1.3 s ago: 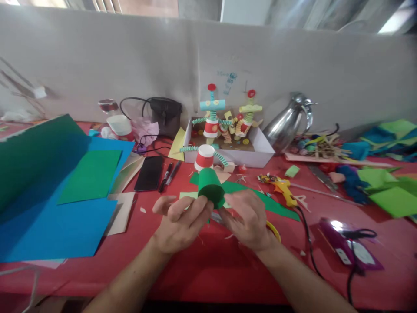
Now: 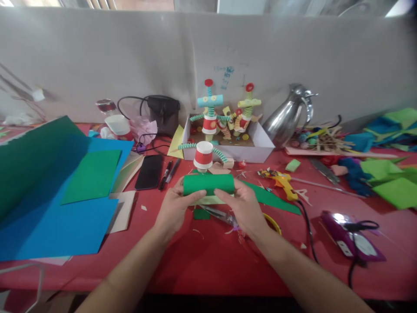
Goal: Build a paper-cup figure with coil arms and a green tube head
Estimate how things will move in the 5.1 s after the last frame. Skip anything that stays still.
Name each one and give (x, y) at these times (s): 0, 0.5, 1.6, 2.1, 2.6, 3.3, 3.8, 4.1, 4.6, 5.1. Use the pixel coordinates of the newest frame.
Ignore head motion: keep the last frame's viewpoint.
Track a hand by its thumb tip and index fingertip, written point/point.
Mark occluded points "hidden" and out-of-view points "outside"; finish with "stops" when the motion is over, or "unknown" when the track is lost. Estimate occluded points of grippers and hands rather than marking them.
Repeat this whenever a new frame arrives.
green paper tube: (208, 184) (208, 186) (205, 174) (206, 174) (202, 135) stops
left hand: (206, 192)/(204, 186) (206, 192)/(205, 187) (176, 172)/(184, 177) (182, 178)/(182, 175) (186, 180)/(185, 172) (189, 182)/(188, 173) (187, 181)/(186, 173) (188, 181)/(186, 173) (210, 166)/(192, 149) (208, 163)/(197, 155)
right hand: (216, 190)/(216, 181) (215, 192)/(216, 187) (223, 186)/(222, 196) (225, 180)/(226, 183) (214, 137)/(219, 142) (217, 140)/(227, 135) (240, 135)/(239, 133) (257, 171)/(256, 175) (257, 181)/(252, 183) (253, 182)/(248, 185)

